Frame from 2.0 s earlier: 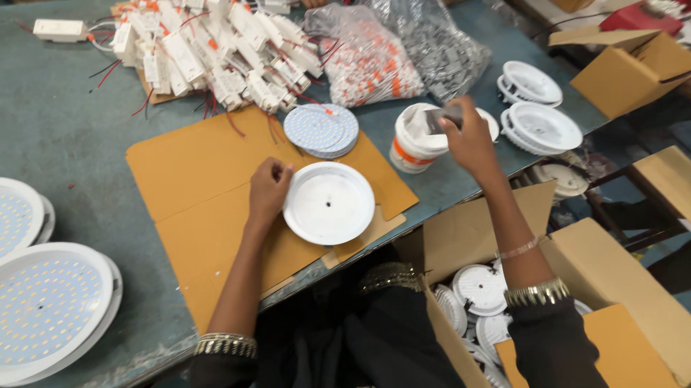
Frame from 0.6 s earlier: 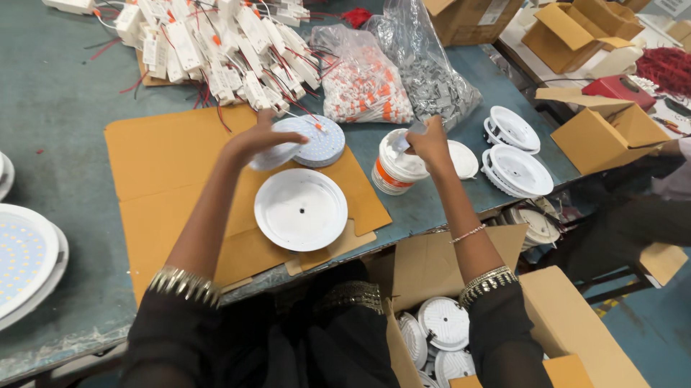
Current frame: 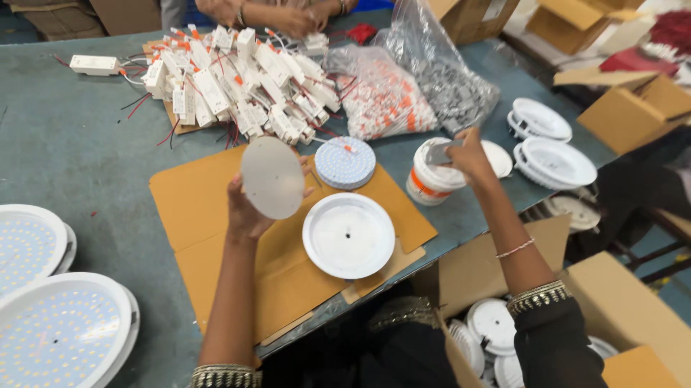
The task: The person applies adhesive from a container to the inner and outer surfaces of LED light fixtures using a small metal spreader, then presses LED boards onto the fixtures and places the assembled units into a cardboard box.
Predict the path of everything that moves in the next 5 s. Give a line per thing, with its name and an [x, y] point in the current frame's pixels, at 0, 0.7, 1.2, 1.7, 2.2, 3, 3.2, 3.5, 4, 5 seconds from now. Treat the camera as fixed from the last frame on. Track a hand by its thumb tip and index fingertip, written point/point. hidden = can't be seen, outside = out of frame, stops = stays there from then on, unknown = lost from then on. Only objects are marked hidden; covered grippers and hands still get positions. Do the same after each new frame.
small metal spreader: [443, 153] [450, 146] [359, 157] [298, 196] [317, 217] [350, 196] [355, 185] [354, 186] [336, 208] [337, 226]
round LED board: [272, 178] [302, 193] [312, 192] [307, 189] [315, 192] [321, 196] [322, 197] [329, 200] [328, 199] [321, 203]
left hand: [231, 175]/[282, 146] [265, 189]/[315, 166] [267, 189]/[318, 164] [269, 191]/[314, 164] [281, 188]/[326, 170] [297, 192]/[330, 180] [302, 194]/[333, 178] [319, 209]/[329, 164] [309, 195]/[336, 180] [286, 186]/[331, 182]
right hand: [437, 142]/[452, 121] [448, 139]/[463, 121] [371, 173]/[377, 150] [314, 220]/[299, 192] [341, 218]/[324, 202] [347, 201]/[341, 188] [351, 186]/[351, 176] [346, 188]/[348, 177] [338, 214]/[332, 197] [351, 231]/[338, 216]

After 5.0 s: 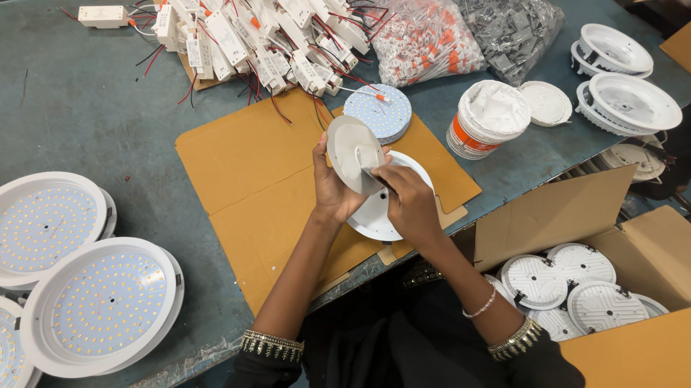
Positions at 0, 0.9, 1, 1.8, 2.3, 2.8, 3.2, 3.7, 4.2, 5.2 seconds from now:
small metal spreader: [375, 179] [386, 177] [386, 177] [385, 126] [368, 156] [379, 147] [446, 157] [461, 168] [464, 170] [471, 163]
round LED board: [355, 155] [357, 151] [357, 151] [362, 154] [364, 154] [358, 155] [343, 147] [392, 202] [390, 202] [2, 307]
white round light housing: [384, 200] [384, 200] [384, 200] [384, 200] [384, 200] [384, 200] [384, 200] [384, 200] [406, 206] outside
left hand: [318, 137]/[366, 131] [353, 159]/[343, 110] [358, 161]/[341, 107] [346, 154]/[366, 127] [347, 153]/[357, 125] [326, 143]/[366, 130] [307, 136]/[360, 119] [408, 211]/[404, 157] [386, 200]/[372, 162] outside
right hand: [390, 184]/[377, 168] [376, 182]/[381, 175] [377, 184]/[383, 178] [376, 131]/[384, 136] [369, 169]/[372, 151] [384, 145]/[374, 127] [438, 159]/[438, 150] [458, 160]/[460, 154] [461, 159]/[463, 152] [468, 163]/[472, 150]

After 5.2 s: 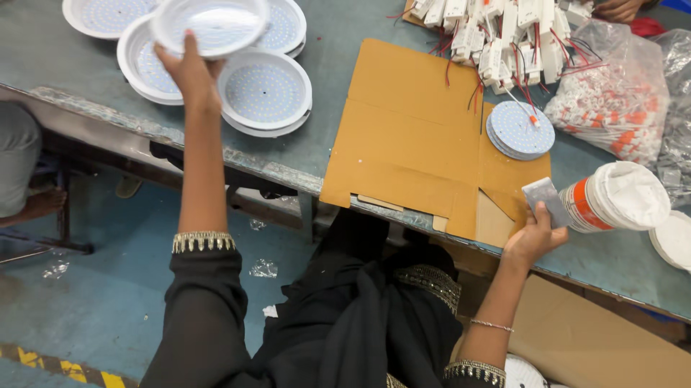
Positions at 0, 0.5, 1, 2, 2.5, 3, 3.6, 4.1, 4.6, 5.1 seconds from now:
small metal spreader: [545, 202] [543, 200] [475, 179] [413, 146] [394, 141] [377, 137] [385, 139] [397, 137] [494, 171] [464, 184]
round LED board: [213, 22] [163, 46] hidden hidden hidden hidden hidden hidden hidden hidden
white round light housing: [212, 19] [161, 43] hidden hidden hidden hidden hidden hidden hidden hidden
white round light housing: [507, 383] [507, 383] [507, 383] [507, 383] [517, 379] outside [545, 319] [439, 184] [439, 184] [441, 191]
left hand: [182, 16]/[141, 24] [139, 38]/[83, 51] [330, 82]/[321, 76] [424, 142]/[419, 147] unknown
right hand: [543, 198]/[556, 193] [540, 196]/[551, 190] [491, 205]/[491, 190] [564, 363]/[580, 385] [533, 379]/outside [530, 379]/outside [558, 361]/[573, 355] [489, 216]/[477, 196] [489, 179]/[487, 166] [459, 195]/[462, 168]

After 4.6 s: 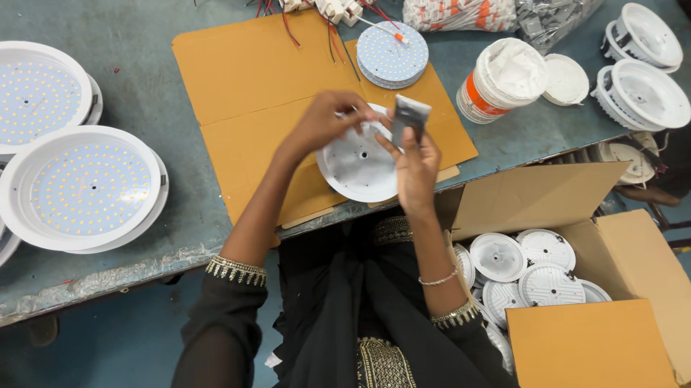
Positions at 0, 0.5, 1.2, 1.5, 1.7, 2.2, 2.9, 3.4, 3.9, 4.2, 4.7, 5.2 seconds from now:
small metal spreader: [409, 120] [387, 144] [365, 169] [385, 183] [401, 156] [392, 143] [493, 59] [528, 50] [508, 58] [542, 45] [570, 38] [591, 32]
left hand: [371, 110]/[368, 115] [329, 83]/[330, 123] [353, 104]/[349, 127] [351, 106]/[351, 126] [351, 106]/[350, 127] [353, 104]/[344, 128] [349, 104]/[349, 124] [341, 95]/[333, 118] [341, 96]/[337, 118] [340, 93]/[338, 116] stops
right hand: [410, 133]/[399, 117] [389, 157]/[378, 130] [370, 185]/[358, 171] [386, 186]/[385, 179] [395, 166]/[407, 156] [388, 156]/[399, 140] [481, 71]/[505, 32] [519, 40]/[524, 25] [496, 62]/[490, 46] [528, 38]/[527, 29] [576, 25]/[582, 10] [595, 21]/[598, 3]

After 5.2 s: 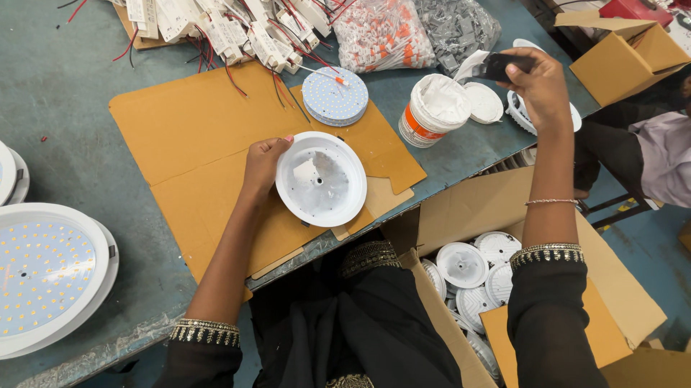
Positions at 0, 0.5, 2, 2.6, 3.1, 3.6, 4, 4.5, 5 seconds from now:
small metal spreader: [498, 67] [498, 70] [367, 161] [338, 149] [327, 199] [362, 180] [355, 197] [357, 153] [361, 185]
white round light housing: [321, 179] [321, 180] [330, 177] [333, 178] stops
left hand: [292, 133]/[295, 155] [292, 133]/[297, 155] [303, 132]/[292, 158] [310, 136]/[294, 160] [304, 133]/[291, 158] [303, 135]/[289, 159] [305, 138]/[291, 162] stops
right hand: [499, 58]/[498, 45] [500, 64]/[498, 50] [368, 158]/[368, 160] [330, 156]/[338, 154] [343, 206]/[317, 196] [379, 186]/[362, 175] [359, 203]/[353, 193] [351, 157]/[355, 154] [357, 192]/[360, 185]

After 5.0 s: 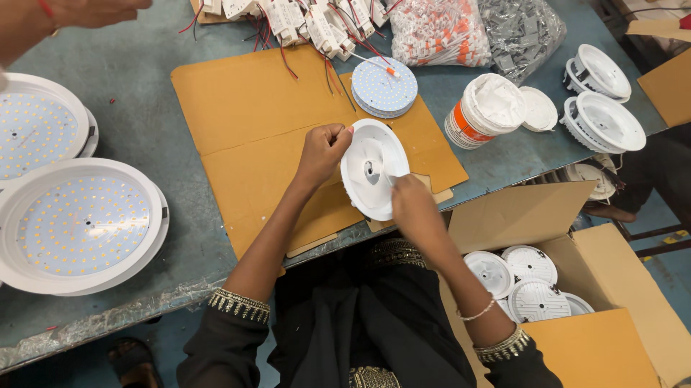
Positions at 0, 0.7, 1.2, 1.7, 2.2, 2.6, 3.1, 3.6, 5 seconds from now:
small metal spreader: [397, 181] [367, 149] [388, 155] [408, 164] [385, 199] [383, 196] [381, 158] [387, 140] [410, 187]
right hand: [392, 187]/[396, 180] [359, 155]/[368, 153] [380, 163]/[384, 156] [401, 169]/[404, 159] [388, 201]/[381, 191] [383, 200]/[374, 191] [387, 171]/[383, 156] [379, 146]/[385, 151] [424, 194]/[403, 182]

